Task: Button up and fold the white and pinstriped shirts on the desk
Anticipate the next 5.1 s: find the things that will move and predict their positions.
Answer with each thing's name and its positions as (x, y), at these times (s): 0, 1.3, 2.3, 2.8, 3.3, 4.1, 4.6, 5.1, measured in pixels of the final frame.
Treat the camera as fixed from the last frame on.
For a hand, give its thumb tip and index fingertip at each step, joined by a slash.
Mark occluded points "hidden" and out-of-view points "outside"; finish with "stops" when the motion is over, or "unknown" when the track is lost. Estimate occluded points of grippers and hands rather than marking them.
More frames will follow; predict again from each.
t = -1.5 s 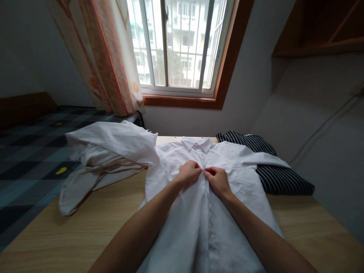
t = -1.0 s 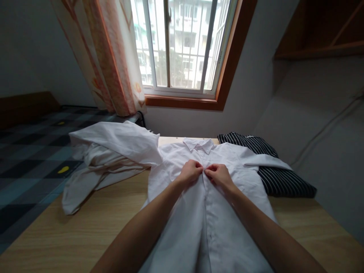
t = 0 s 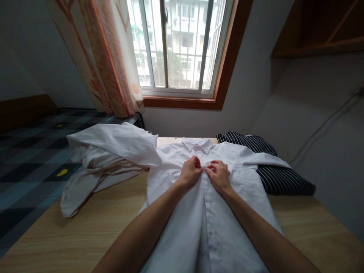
white button-up shirt: (205, 191) (209, 203) (205, 196) (204, 190) (202, 180) (203, 172) (203, 179) (205, 183)
left hand: (200, 170)/(200, 167) (190, 231)/(191, 238) (172, 222)/(180, 195) (172, 150)/(166, 146) (167, 136)/(167, 137) (203, 218)/(211, 198) (194, 267)/(203, 228) (193, 253)/(192, 252)
right hand: (207, 168)/(206, 169) outside/(212, 236) unknown

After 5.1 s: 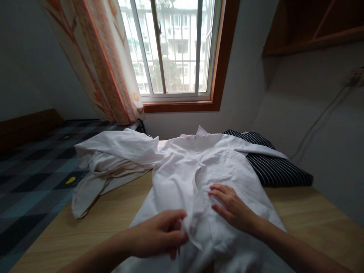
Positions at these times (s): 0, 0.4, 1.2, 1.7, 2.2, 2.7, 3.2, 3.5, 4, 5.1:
left hand: (191, 239)/(192, 241) (195, 183)/(196, 184) (197, 180)/(196, 180) (198, 179)/(198, 180) (198, 179)/(202, 181) (199, 177)/(202, 177) (199, 179)/(201, 177) (202, 180)/(200, 177) (200, 178)/(199, 175) (196, 178)/(197, 173)
right hand: (214, 206)/(208, 196) (210, 193)/(202, 188) (204, 185)/(206, 182) (204, 180)/(205, 180) (209, 176)/(209, 181) (206, 178)/(203, 180) (206, 178)/(203, 183) (205, 178)/(204, 180) (203, 179)/(203, 182) (221, 173)/(221, 166)

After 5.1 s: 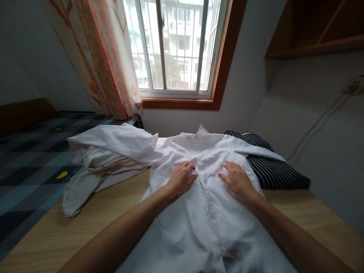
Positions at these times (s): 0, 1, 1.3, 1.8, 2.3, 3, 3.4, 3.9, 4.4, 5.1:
white button-up shirt: (204, 180) (202, 170) (204, 171) stops
left hand: (196, 177)/(196, 172) (193, 178)/(192, 167) (192, 259)/(186, 238) (185, 233)/(168, 250) (208, 220)/(202, 214) (204, 212)/(200, 195) (204, 194)/(205, 195) (208, 193)/(208, 196) (209, 193)/(212, 193) (206, 196)/(207, 189)
right hand: (221, 173)/(221, 166) (217, 164)/(217, 159) (223, 245)/(218, 224) (246, 223)/(245, 231) (216, 208)/(216, 206) (207, 199)/(211, 192) (213, 193)/(213, 194) (215, 192)/(211, 193) (214, 191)/(211, 192) (209, 196)/(210, 197)

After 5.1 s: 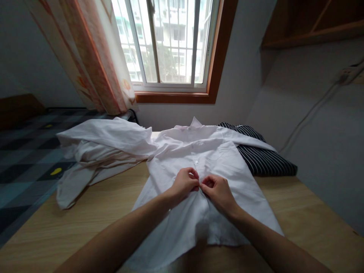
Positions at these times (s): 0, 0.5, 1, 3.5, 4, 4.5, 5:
white button-up shirt: (198, 164) (198, 164) (198, 164) (202, 177) stops
left hand: (198, 185)/(198, 179) (204, 181)/(199, 178) (199, 183)/(198, 181) outside/(208, 270) (195, 232)/(184, 249) (197, 262)/(200, 265) (212, 265)/(220, 228)
right hand: (201, 185)/(202, 187) (202, 184)/(202, 184) (202, 182)/(204, 184) (261, 272)/(237, 262) (258, 219)/(240, 212) (273, 219)/(262, 219) (268, 231)/(264, 239)

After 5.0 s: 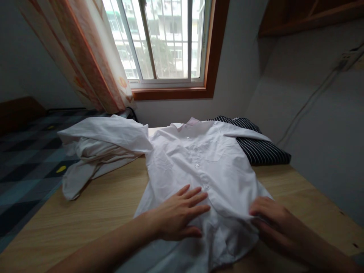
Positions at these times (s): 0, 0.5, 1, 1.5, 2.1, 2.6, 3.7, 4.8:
white button-up shirt: (198, 168) (200, 168) (199, 169) (198, 169) (194, 165) (197, 160) (197, 164) (199, 166)
left hand: (203, 243)/(212, 212) (198, 254)/(214, 222) (200, 267)/(218, 249) (189, 250)/(204, 214) (172, 141)/(172, 131) (170, 125)/(170, 125) (184, 137)/(181, 131) (86, 114)/(65, 113)
right hand: (255, 212)/(252, 220) (260, 271)/(248, 256) (230, 252)/(216, 243) unknown

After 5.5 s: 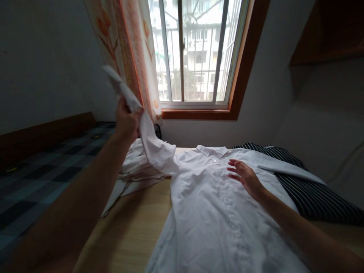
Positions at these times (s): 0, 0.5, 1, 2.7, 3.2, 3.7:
white button-up shirt: (229, 200) (228, 204) (227, 207) (225, 204) (226, 206) (227, 206)
left hand: (143, 111)/(134, 96) (185, 169)/(182, 168) (172, 233)/(165, 252) (192, 154)/(191, 156) (186, 159)/(192, 160) (176, 145)/(177, 146)
right hand: (235, 162)/(229, 160) (275, 184)/(251, 183) (243, 210)/(242, 193) unknown

